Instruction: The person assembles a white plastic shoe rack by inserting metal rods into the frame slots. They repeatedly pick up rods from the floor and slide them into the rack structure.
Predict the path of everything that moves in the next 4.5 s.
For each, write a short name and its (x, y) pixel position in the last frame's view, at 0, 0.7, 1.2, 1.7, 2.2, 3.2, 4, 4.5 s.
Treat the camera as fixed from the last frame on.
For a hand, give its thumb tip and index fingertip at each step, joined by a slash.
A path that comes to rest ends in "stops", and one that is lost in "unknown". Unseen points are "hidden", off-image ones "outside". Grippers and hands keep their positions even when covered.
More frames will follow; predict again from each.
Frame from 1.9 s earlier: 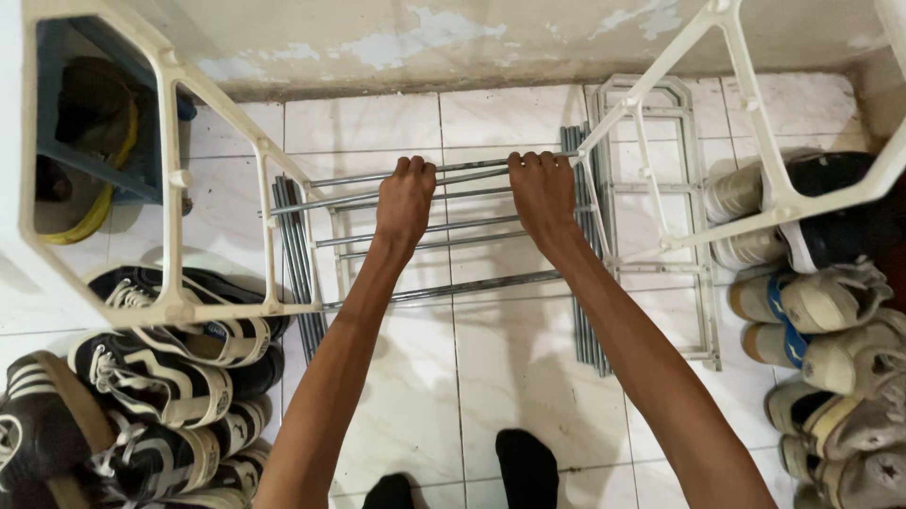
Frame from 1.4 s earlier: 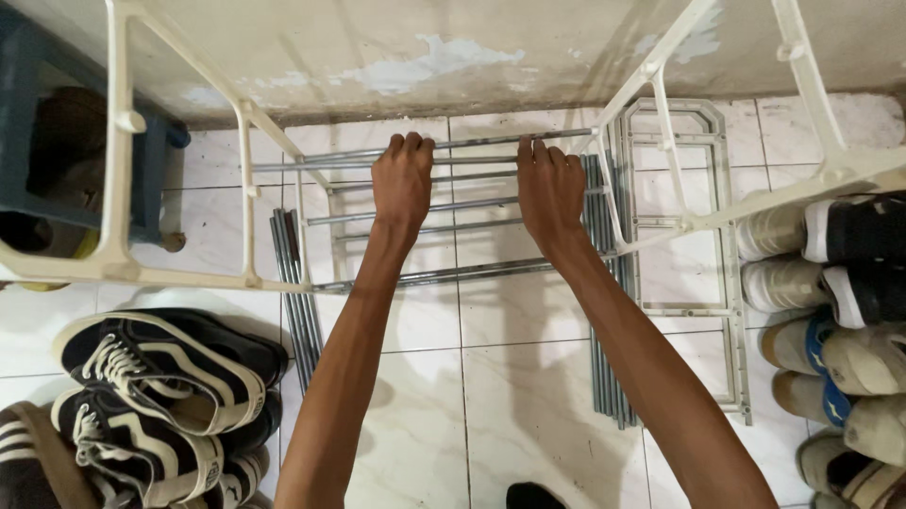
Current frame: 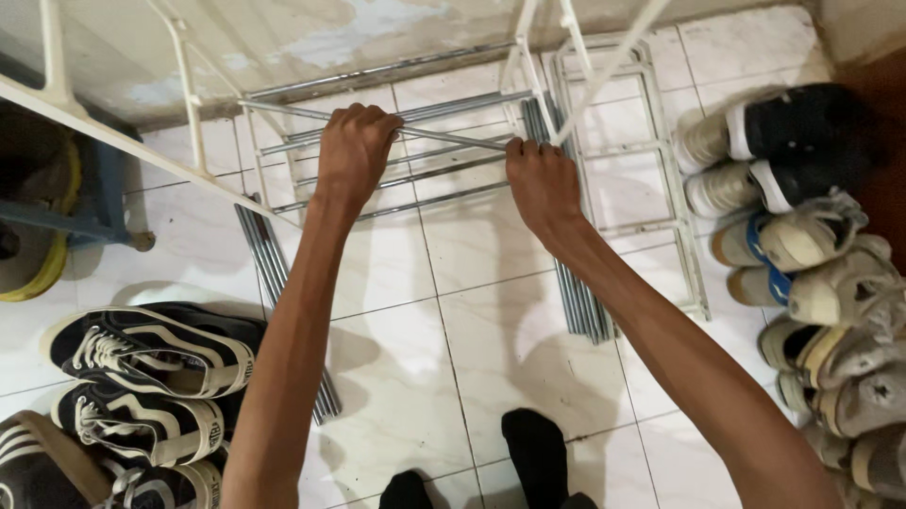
metal rod: (399, 129) (422, 266) (235, 385) outside (143, 444) (178, 373) (165, 381) (163, 352)
left hand: (395, 134)/(397, 127) (431, 241)/(430, 235) (283, 331)/(287, 323) (194, 457)/(193, 440) (237, 403)/(235, 400) (262, 376)/(238, 359) (259, 353)/(230, 338) (276, 301)/(245, 280)
right hand: (528, 166)/(523, 147) (548, 224)/(550, 223) (387, 257)/(382, 254) (236, 341)/(235, 333) (207, 340)/(204, 324) (243, 313)/(224, 283) (216, 314)/(225, 310) (287, 248)/(285, 239)

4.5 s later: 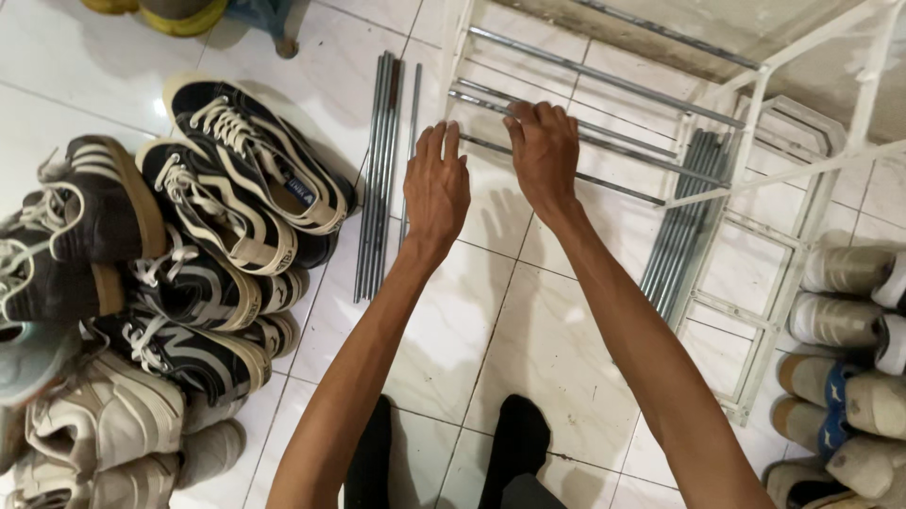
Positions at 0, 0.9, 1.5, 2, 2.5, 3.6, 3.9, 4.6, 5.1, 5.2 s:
metal rod: (590, 140) (586, 172) (593, 174) (589, 177) (577, 171) (560, 169) stops
left hand: (461, 160)/(452, 125) (444, 144)/(433, 123) (439, 143)/(441, 121) (458, 152)/(442, 142) (545, 171)/(556, 155) (557, 165)/(575, 155) (551, 168)/(577, 159) (583, 161)/(586, 157) stops
right hand: (506, 118)/(510, 108) (458, 159)/(453, 141) (456, 147)/(458, 135) (460, 149)/(466, 148) (562, 170)/(570, 159) (586, 168)/(595, 158) (586, 170)/(594, 168) (590, 166)/(598, 160) (588, 163)/(587, 170) (588, 160)/(589, 169)

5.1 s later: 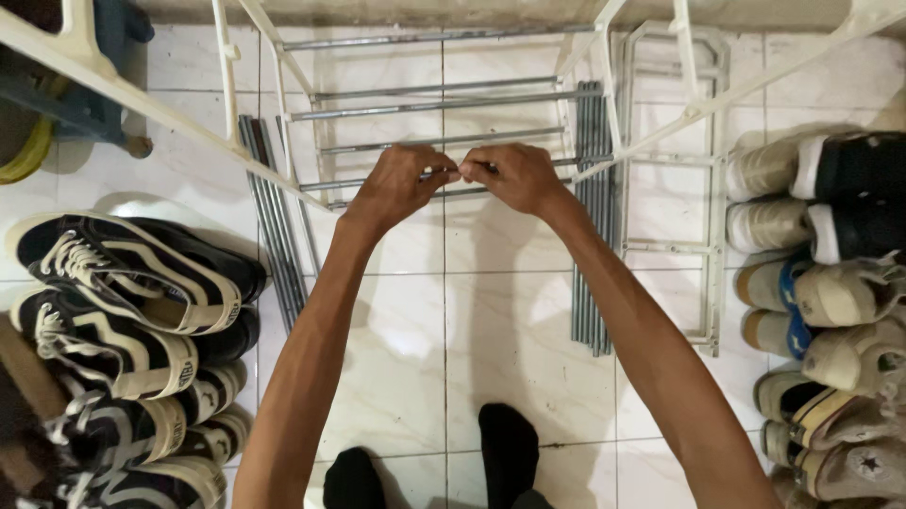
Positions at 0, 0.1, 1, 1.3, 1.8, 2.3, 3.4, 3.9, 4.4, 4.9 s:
metal rod: (457, 173) (456, 171) (453, 171) (453, 170) (453, 172) (449, 172) (438, 170) stops
left hand: (456, 176)/(452, 169) (454, 172)/(451, 165) (452, 173)/(447, 173) (447, 179)/(446, 160) (440, 179)/(440, 172) (437, 170)/(431, 167) (275, 192)/(245, 168) (274, 189)/(254, 168) (272, 181)/(255, 171) (275, 181)/(253, 167)
right hand: (461, 170)/(467, 174) (460, 166)/(469, 171) (464, 175)/(464, 175) (458, 175)/(472, 164) (455, 178)/(461, 166) (451, 181)/(457, 179) (283, 185)/(277, 177) stops

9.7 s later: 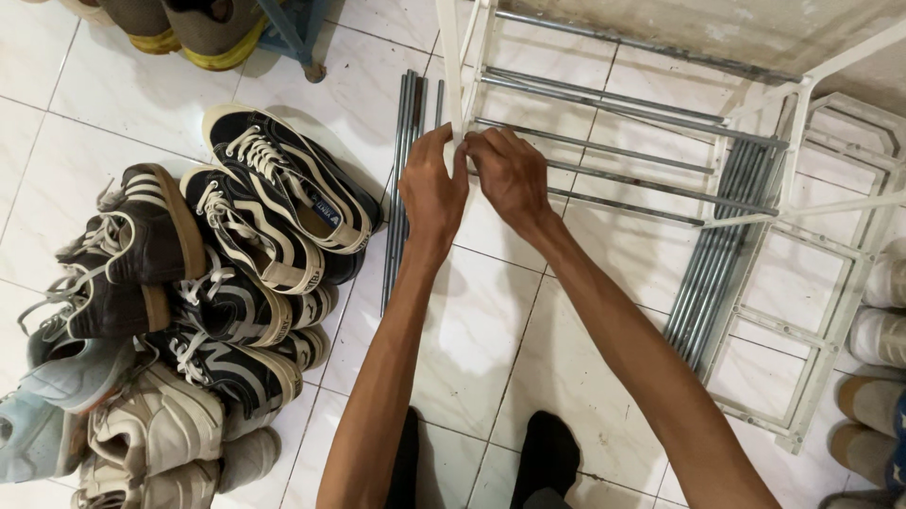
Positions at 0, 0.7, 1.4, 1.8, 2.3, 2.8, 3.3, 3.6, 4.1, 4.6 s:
white plastic shoe rack: (626, 120) (617, 111) (612, 107) (612, 107) (612, 107) (604, 130) (591, 134) (590, 132) stops
metal rod: (620, 178) (610, 183) (607, 168) (602, 175) (592, 185) (585, 200) (579, 192) (576, 195) (577, 182) (572, 193)
left hand: (461, 145)/(448, 126) (455, 132)/(442, 119) (528, 170)/(538, 158) (606, 168)/(607, 153) (666, 206)/(673, 185) (725, 219)/(743, 211) (715, 227)/(734, 219) (729, 223)/(731, 219) (719, 220)/(736, 215) (729, 225)/(731, 222)
right hand: (474, 152)/(468, 146) (460, 177)/(468, 175) (569, 150)/(584, 159) (682, 168)/(679, 171) (706, 201)/(713, 202) (749, 239)/(783, 222) (732, 234)/(762, 211) (737, 231)/(757, 212) (731, 232)/(754, 211) (728, 232)/(753, 213)

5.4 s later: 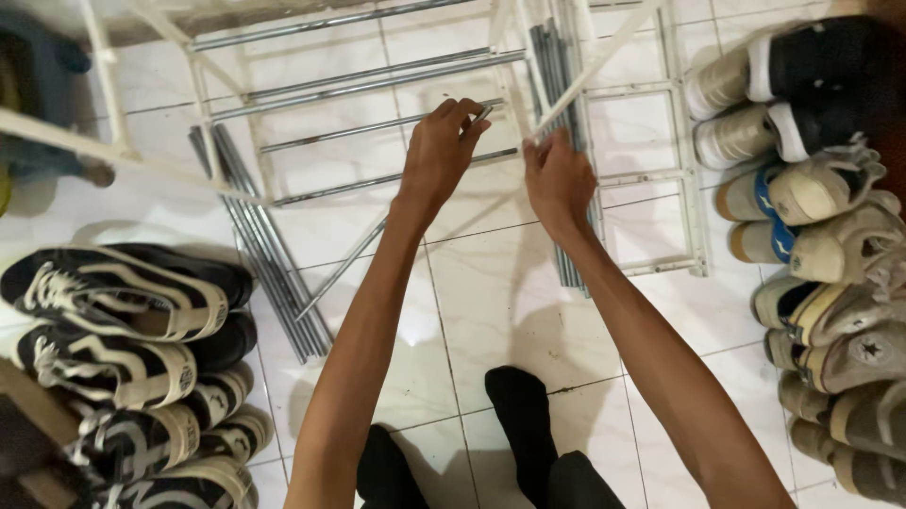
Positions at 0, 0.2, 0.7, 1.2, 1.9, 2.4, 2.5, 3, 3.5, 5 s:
white plastic shoe rack: (375, 92) (368, 93) (368, 93) (368, 93) (368, 93) (368, 93) (368, 93) (368, 93) (362, 96) (375, 155)
metal rod: (395, 212) (390, 224) (334, 226) (247, 275) (232, 265) (243, 245) (243, 241) (227, 238) (229, 232) hidden
left hand: (486, 123)/(477, 114) (465, 123)/(455, 116) (336, 165)/(324, 149) (232, 274)/(212, 247) (260, 329)/(231, 313) (270, 310)/(257, 294) (268, 303)/(252, 287) (263, 295)/(258, 286) (265, 297)/(259, 286) (247, 203)/(198, 168)
right hand: (528, 145)/(542, 154) (451, 201)/(444, 193) (356, 232)/(357, 224) (257, 287)/(253, 274) (224, 268)/(231, 262) (246, 256)/(238, 227) (249, 260)/(235, 226) (247, 251)/(245, 239) (301, 206)/(301, 200) (280, 167)/(277, 157)

